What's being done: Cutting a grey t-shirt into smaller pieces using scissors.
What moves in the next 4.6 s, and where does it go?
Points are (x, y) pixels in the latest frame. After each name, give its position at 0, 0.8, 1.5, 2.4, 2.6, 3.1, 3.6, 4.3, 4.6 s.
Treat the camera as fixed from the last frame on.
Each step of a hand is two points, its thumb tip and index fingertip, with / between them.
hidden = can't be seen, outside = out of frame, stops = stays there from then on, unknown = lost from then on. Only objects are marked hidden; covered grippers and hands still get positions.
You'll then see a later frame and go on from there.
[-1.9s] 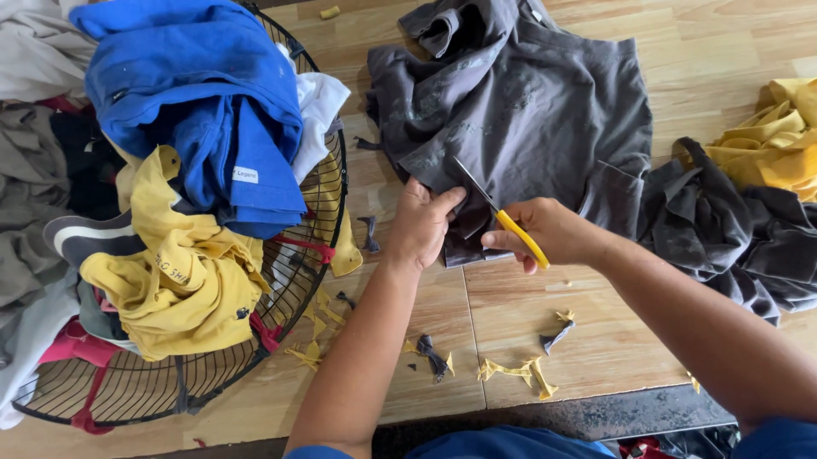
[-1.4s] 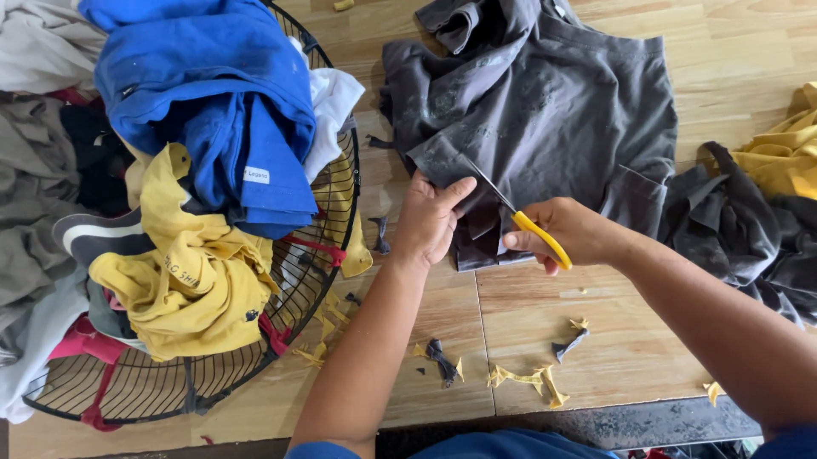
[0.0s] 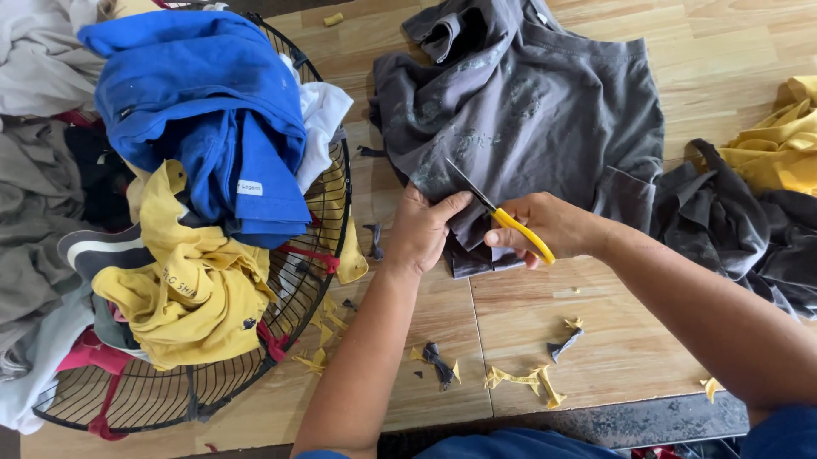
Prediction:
left hand: (476, 193)/(457, 173) (465, 182)/(443, 166) (465, 185)/(441, 170) (463, 180)/(446, 163) (472, 186)/(451, 162) (469, 191)/(444, 165) (457, 184)/(437, 164) (450, 179)/(431, 162) (461, 191)/(440, 166)

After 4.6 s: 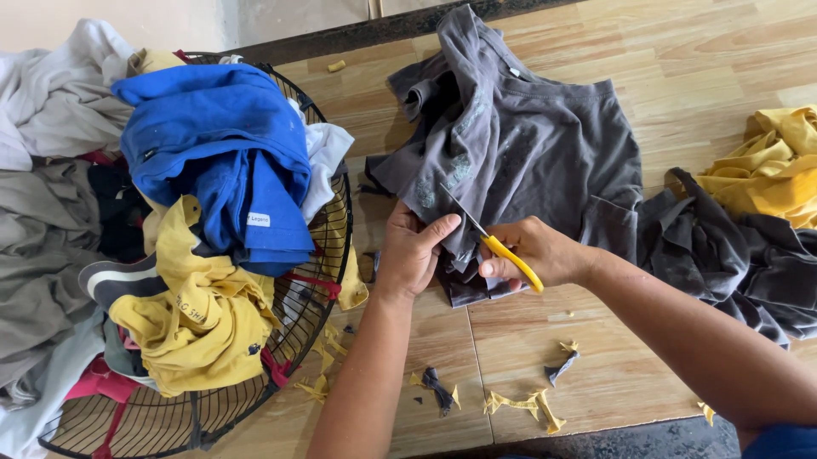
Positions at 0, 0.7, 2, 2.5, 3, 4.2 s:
left hand: (459, 216)/(440, 193) (471, 221)/(445, 186) (464, 216)/(438, 194) (464, 215)/(447, 201) (473, 214)/(451, 210) (481, 216)/(460, 209)
right hand: (477, 271)/(493, 267) (485, 271)/(499, 267) (489, 269)/(505, 264) (493, 271)/(510, 267) (495, 273)/(509, 267) (495, 273)/(502, 262)

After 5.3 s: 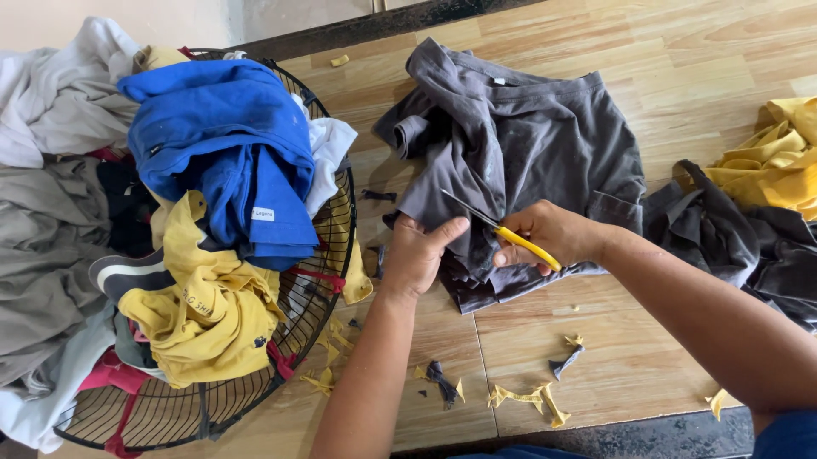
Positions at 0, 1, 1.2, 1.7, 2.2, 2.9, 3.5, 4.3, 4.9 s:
left hand: (480, 213)/(461, 200) (483, 223)/(463, 206) (455, 202)/(444, 197) (461, 208)/(443, 204) (460, 226)/(452, 191) (468, 215)/(451, 194) (483, 225)/(462, 195) (482, 235)/(467, 192) (479, 244)/(467, 204)
right hand: (499, 266)/(507, 259) (494, 263)/(503, 256) (503, 266)/(514, 260) (503, 267)/(513, 261) (502, 265)/(516, 260) (495, 265)/(505, 253) (493, 263)/(497, 248) (485, 259)/(501, 247) (484, 258)/(505, 248)

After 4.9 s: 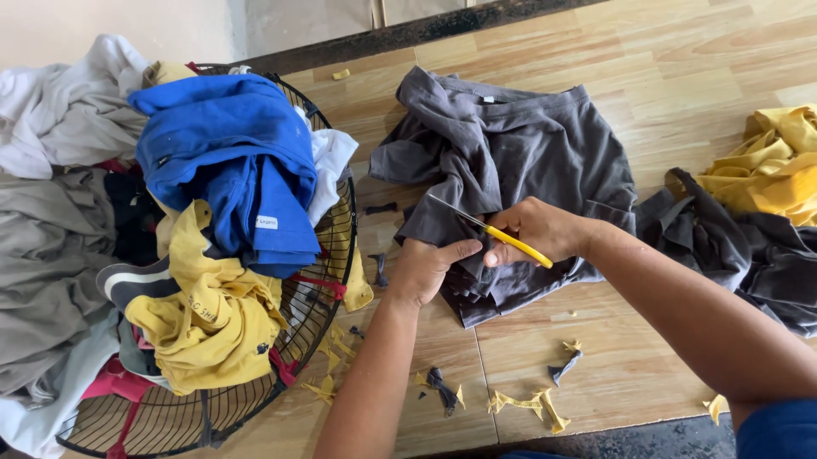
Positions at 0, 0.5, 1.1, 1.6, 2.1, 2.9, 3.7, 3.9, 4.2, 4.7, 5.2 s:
grey t-shirt: (506, 179) (504, 183) (497, 193) (518, 214) (475, 88) (506, 133) stops
yellow-handled scissors: (489, 229) (517, 233) (519, 187) (441, 145) (587, 28) (559, 172) (499, 233) (499, 243) (490, 254) stops
left hand: (480, 249)/(468, 210) (412, 202)/(417, 198) (392, 217)/(413, 228) (498, 285)/(505, 266) (401, 214)/(420, 210) (447, 190)/(444, 221) (434, 144)/(446, 154) (477, 168)/(449, 151) (451, 146)/(438, 140) (436, 158)/(444, 150) (446, 148)/(459, 141)
right hand: (485, 263)/(505, 253) (521, 269)/(530, 252) (525, 226)/(513, 187) (438, 185)/(449, 125) (567, 1)/outside (518, 207)/(521, 159) (486, 262)/(487, 234) (487, 271)/(491, 256) (478, 279)/(483, 266) (474, 278)/(477, 269) (473, 282)/(474, 269)

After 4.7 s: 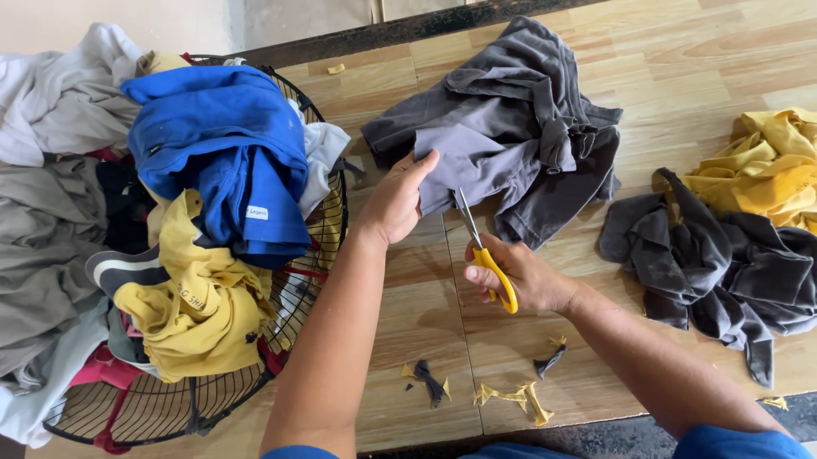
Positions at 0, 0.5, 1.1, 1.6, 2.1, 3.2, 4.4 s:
yellow-handled scissors: (480, 250) (478, 252) (478, 240) (483, 235) (483, 238) (498, 247) (499, 240)
left hand: (429, 155)/(438, 146) (438, 144)/(452, 138) (435, 155)/(453, 146) (438, 168)/(455, 157) (447, 183)/(452, 168) (478, 215)/(462, 171) (472, 210)/(460, 192)
right hand: (466, 273)/(469, 265) (464, 277)/(467, 264) (459, 266)/(469, 247) (467, 259)/(482, 256) (467, 266)/(483, 259) (482, 269)/(501, 274) (483, 263)/(503, 267)

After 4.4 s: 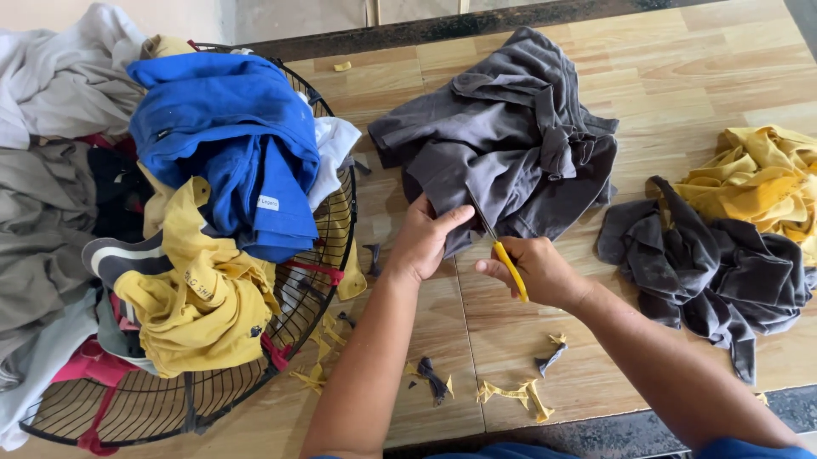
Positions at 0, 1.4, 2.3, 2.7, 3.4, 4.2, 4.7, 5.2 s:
left hand: (471, 213)/(459, 195) (490, 237)/(477, 196) (472, 226)/(453, 183) (473, 217)/(463, 200) (476, 217)/(462, 206) (479, 217)/(458, 191) (479, 225)/(460, 199) (470, 211)/(455, 187)

